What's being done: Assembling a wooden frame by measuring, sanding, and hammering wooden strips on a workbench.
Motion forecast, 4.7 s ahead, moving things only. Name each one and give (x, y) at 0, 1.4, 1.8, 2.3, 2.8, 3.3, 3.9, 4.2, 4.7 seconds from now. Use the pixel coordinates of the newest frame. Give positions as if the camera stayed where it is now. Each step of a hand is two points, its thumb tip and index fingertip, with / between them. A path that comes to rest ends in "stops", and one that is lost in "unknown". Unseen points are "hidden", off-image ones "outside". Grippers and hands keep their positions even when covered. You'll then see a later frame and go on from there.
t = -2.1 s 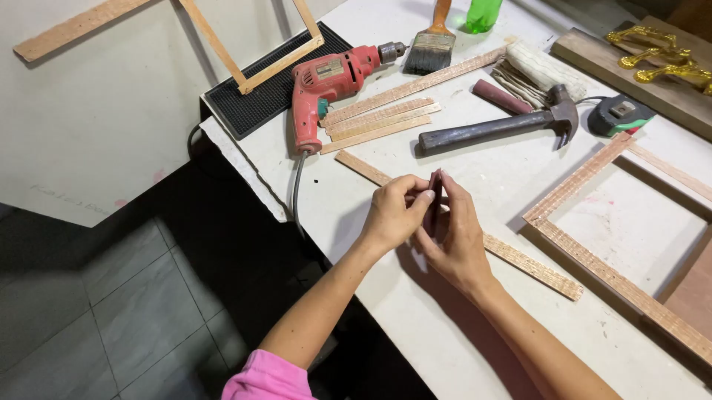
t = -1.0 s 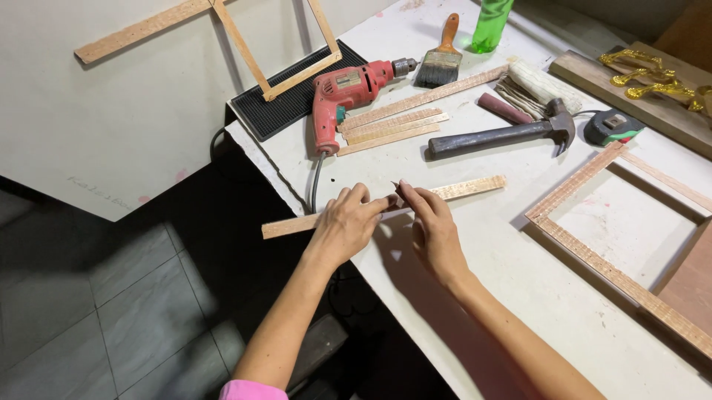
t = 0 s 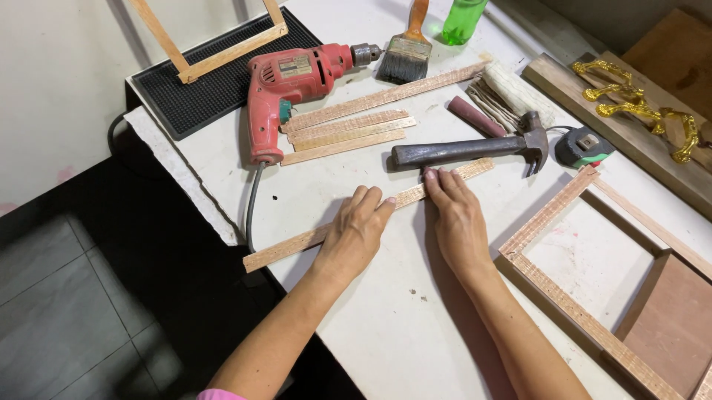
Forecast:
folded maroon sandpaper: (432, 180) (406, 188) (454, 164) (430, 174) (397, 194) (455, 164) (448, 164) (444, 176) (408, 193)
left hand: (379, 214)/(389, 202) (368, 216)/(376, 217) (374, 215)/(381, 215) (368, 217)/(377, 214) (374, 216)/(381, 213) (373, 218)/(380, 210) (374, 216)/(381, 213) (375, 213)/(383, 205) (386, 214)/(395, 200)
right hand: (445, 201)/(431, 167) (416, 216)/(407, 180) (466, 190)/(454, 154) (442, 202)/(432, 165) (419, 232)/(398, 191) (463, 188)/(458, 156) (457, 190)/(450, 156) (445, 200)/(447, 164) (427, 225)/(411, 188)

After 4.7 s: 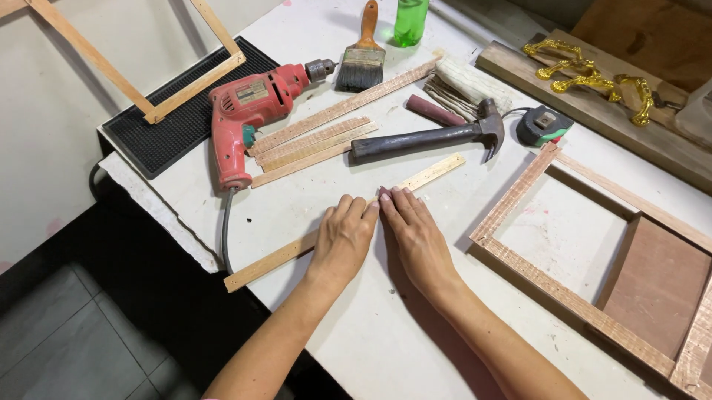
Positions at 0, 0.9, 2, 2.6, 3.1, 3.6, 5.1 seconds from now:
long pale wooden strip: (347, 221) (349, 224) (349, 222) (349, 224) (350, 223) (350, 222) (384, 187)
folded maroon sandpaper: (384, 197) (402, 181) (438, 158) (430, 163) (378, 196) (437, 160) (325, 176)
left hand: (365, 219)/(372, 205) (366, 221)/(372, 212) (366, 222)/(371, 212) (365, 222)/(369, 213) (363, 223)/(369, 217) (362, 225)/(368, 220) (320, 192)/(320, 183)
right hand: (406, 226)/(386, 191) (422, 210)/(406, 172) (456, 186)/(443, 149) (445, 191)/(432, 154) (404, 228)/(382, 192) (453, 189)/(442, 151) (402, 194)/(387, 176)

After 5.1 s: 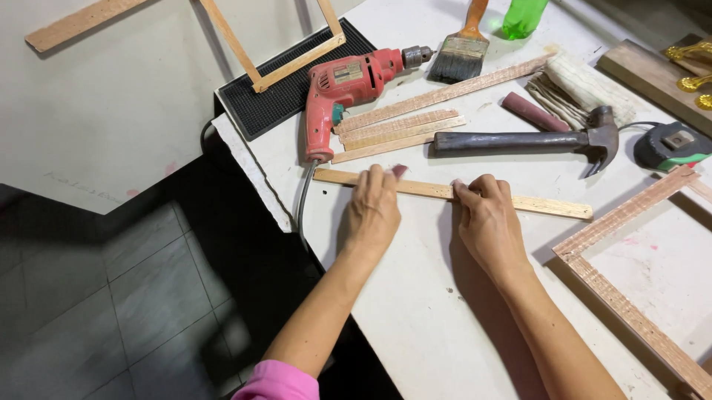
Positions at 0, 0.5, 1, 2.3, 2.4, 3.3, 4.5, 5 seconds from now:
long pale wooden strip: (451, 192) (458, 197) (461, 199) stops
folded maroon sandpaper: (394, 173) (428, 185) (384, 177) (358, 171) (392, 176) (412, 188) (425, 191) (369, 177)
left hand: (386, 188)/(388, 180) (417, 200)/(420, 191) (378, 185)/(379, 186) (348, 182)/(351, 178) (379, 191)/(382, 184) (401, 201)/(405, 193) (407, 210)/(413, 201) (365, 187)/(363, 187)
right hand: (469, 202)/(456, 182) (444, 218)/(441, 185) (443, 218)/(443, 188) (447, 217)/(444, 187) (446, 218)/(442, 188) (443, 215)/(441, 186) (453, 220)/(444, 189) (458, 218)/(444, 190)

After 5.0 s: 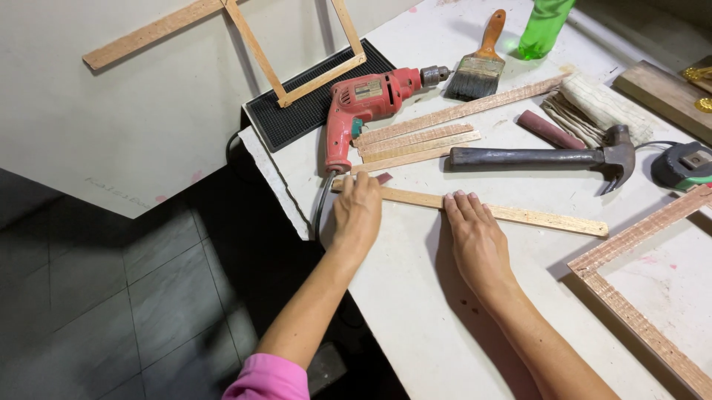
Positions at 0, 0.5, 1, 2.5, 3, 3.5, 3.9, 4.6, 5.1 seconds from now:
long pale wooden strip: (469, 206) (470, 206) (453, 203) stops
folded maroon sandpaper: (378, 180) (392, 183) (492, 198) (565, 198) (536, 199) (510, 198) (550, 194) (505, 197) (576, 199)
left hand: (374, 190)/(372, 190) (380, 194)/(384, 191) (464, 201)/(472, 195) (453, 215)/(465, 207) stops
right hand: (465, 221)/(452, 193) (469, 220)/(456, 195) (464, 241)/(476, 197) (541, 218)/(549, 192) (517, 243)/(521, 197) (512, 257)/(501, 194) (530, 225)/(533, 189) (493, 246)/(489, 198) (554, 227)/(563, 190)

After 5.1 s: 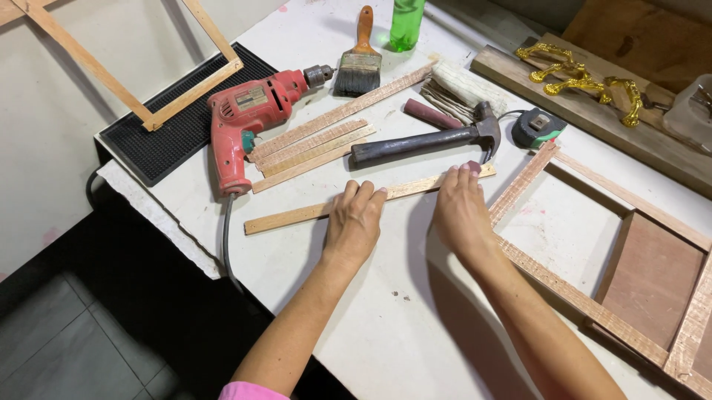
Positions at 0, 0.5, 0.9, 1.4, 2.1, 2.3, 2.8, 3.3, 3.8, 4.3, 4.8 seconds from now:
long pale wooden strip: (373, 197) (373, 194) (373, 198) (372, 196) (370, 191) (366, 178) (370, 112) (351, 69) (343, 68) (342, 68) (348, 73)
folded maroon sandpaper: (472, 170) (449, 170) (480, 169) (443, 205) (431, 222) (428, 226) stops
left hand: (371, 204)/(380, 190) (372, 200)/(380, 189) (373, 205)/(381, 191) (370, 205)/(378, 190) (371, 199)/(381, 185) (361, 188)/(374, 172) (347, 132)/(361, 112) (331, 95)/(344, 73) (329, 85)/(338, 69) (328, 89)/(337, 69) (334, 91)/(343, 69)
right hand: (460, 200)/(462, 165) (444, 207)/(433, 170) (467, 196)/(470, 167) (432, 248)/(435, 213) (415, 191)/(398, 168) (411, 176)/(391, 166) (398, 106)/(388, 105) (378, 64)/(367, 60) (378, 60)/(363, 56) (370, 61)/(360, 54) (380, 75)/(364, 54)

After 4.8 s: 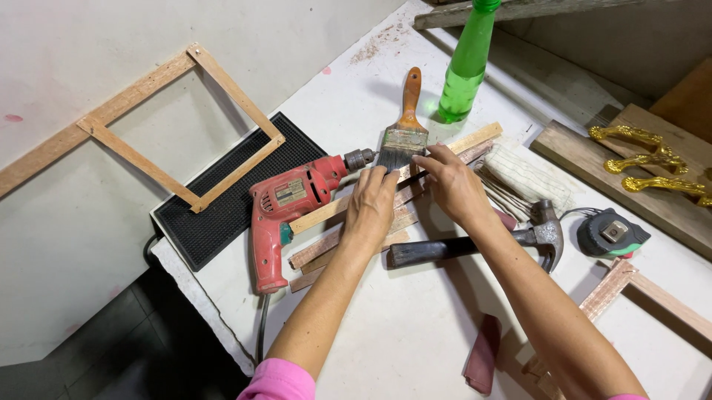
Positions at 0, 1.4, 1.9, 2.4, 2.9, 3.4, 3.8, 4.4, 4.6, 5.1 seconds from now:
long pale wooden strip: (398, 178) (410, 199) stops
rectangular wooden frame with crossbar: (662, 358) (662, 358) (662, 358) (662, 358) (662, 358) (708, 350) (707, 348) (705, 349) (690, 343) (698, 350)
left hand: (382, 192)/(392, 170) (498, 323)/(506, 315) (572, 398)/(577, 385) outside outside outside outside outside outside outside
right hand: (433, 178)/(417, 157) (518, 330)/(512, 297) outside/(587, 370) outside outside outside outside outside outside outside

